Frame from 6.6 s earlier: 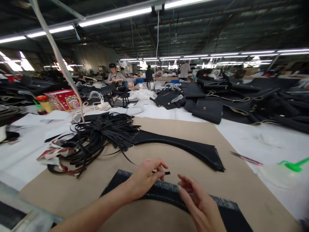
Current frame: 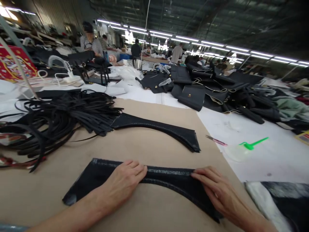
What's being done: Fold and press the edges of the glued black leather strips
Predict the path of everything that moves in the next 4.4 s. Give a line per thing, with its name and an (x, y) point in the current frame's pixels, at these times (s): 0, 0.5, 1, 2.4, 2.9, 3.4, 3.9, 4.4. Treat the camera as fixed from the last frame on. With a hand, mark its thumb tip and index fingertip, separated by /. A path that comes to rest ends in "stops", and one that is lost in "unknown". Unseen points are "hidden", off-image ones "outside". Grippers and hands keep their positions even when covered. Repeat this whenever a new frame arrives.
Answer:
curved black leather panel: (154, 175) (148, 177) (133, 174) (140, 173) (141, 173) (141, 174) (133, 174) (133, 175)
thin black strip: (152, 167) (146, 166) (134, 165) hidden hidden hidden hidden hidden
left hand: (138, 176)/(146, 172) (138, 177)/(145, 171) (92, 166)/(104, 164) (93, 160)/(94, 165) (87, 169)/(93, 165) (94, 171)/(109, 164) (95, 174)/(113, 166) (107, 173)/(123, 165)
right hand: (204, 181)/(190, 176) (160, 176)/(145, 169) (155, 173)/(145, 169) (111, 164)/(104, 168) (113, 169)/(105, 169) (112, 169)/(106, 169) (134, 170)/(129, 171) (135, 173)/(128, 173)

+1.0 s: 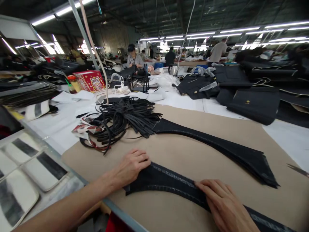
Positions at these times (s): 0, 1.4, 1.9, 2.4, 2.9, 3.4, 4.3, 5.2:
curved black leather panel: (181, 186) (190, 188) (190, 188) (190, 189) (179, 185) (179, 186) (190, 190) (198, 193)
left hand: (143, 164)/(151, 165) (143, 158)/(144, 163) (139, 165)/(143, 163) (145, 169)/(156, 167) (145, 172)/(159, 169) (154, 175)/(169, 172) (168, 182)/(182, 171) (186, 187)/(189, 181)
right hand: (208, 194)/(194, 185) (158, 167)/(152, 169) (159, 172)/(152, 170) (159, 172)/(153, 170) (180, 181)/(174, 180) (183, 185)/(174, 182) (195, 185)/(185, 177) (216, 202)/(205, 193)

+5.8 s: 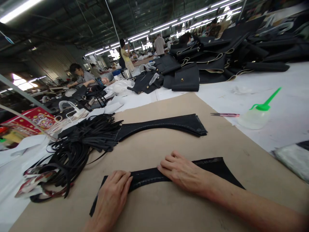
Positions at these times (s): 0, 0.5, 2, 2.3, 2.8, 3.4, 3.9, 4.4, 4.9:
curved black leather panel: (149, 175) (166, 175) (174, 174) (179, 173) (179, 172) (180, 174) (178, 176) (169, 176) (171, 177)
left hand: (131, 179)/(135, 173) (157, 175)/(161, 166) (169, 176)/(173, 167) (173, 175)/(176, 171) (176, 180)/(182, 166) (172, 177)/(176, 171) (187, 175)/(194, 168) (191, 173)/(196, 164) (201, 174)/(205, 162)
right hand: (165, 173)/(162, 171) (171, 168)/(168, 167) (200, 168)/(192, 167) (202, 171)/(192, 167) (205, 172)/(193, 167) (206, 172)/(193, 167) (208, 169)/(192, 160) (219, 164)/(212, 165) (227, 168)/(214, 164)

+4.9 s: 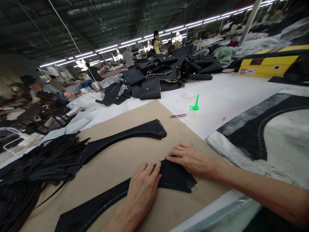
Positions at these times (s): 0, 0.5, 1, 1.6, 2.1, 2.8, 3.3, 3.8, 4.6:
curved black leather panel: (127, 188) (131, 184) (133, 184) (129, 185) (138, 175) (126, 134) (124, 137) (133, 134) (133, 134)
curved black leather panel: (263, 116) (263, 116) (263, 116) (263, 116) (263, 116) (263, 116) (263, 116) (257, 116) (283, 114)
left hand: (158, 174)/(161, 162) (162, 171)/(166, 166) (170, 170)/(170, 159) (161, 177)/(161, 165) (99, 200)/(101, 191) (86, 145)/(95, 140) (116, 139)/(116, 130) (137, 139)/(138, 131) (271, 185)/(287, 186)
right hand: (176, 162)/(167, 161) (179, 157)/(170, 157) (183, 160)/(170, 157) (182, 162)/(168, 160) (168, 154)/(167, 143) (155, 124)/(153, 114) (154, 127)/(152, 119) (255, 141)/(256, 131) (285, 148)/(257, 139)

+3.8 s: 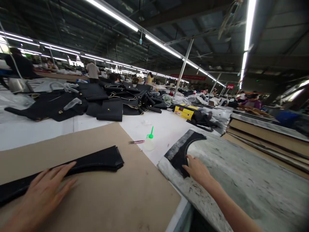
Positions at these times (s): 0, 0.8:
curved black leather panel: (183, 146) (193, 146)
left hand: (82, 177)/(86, 163) (192, 199)/(198, 197)
right hand: (184, 164)/(184, 156) (195, 167)/(184, 162)

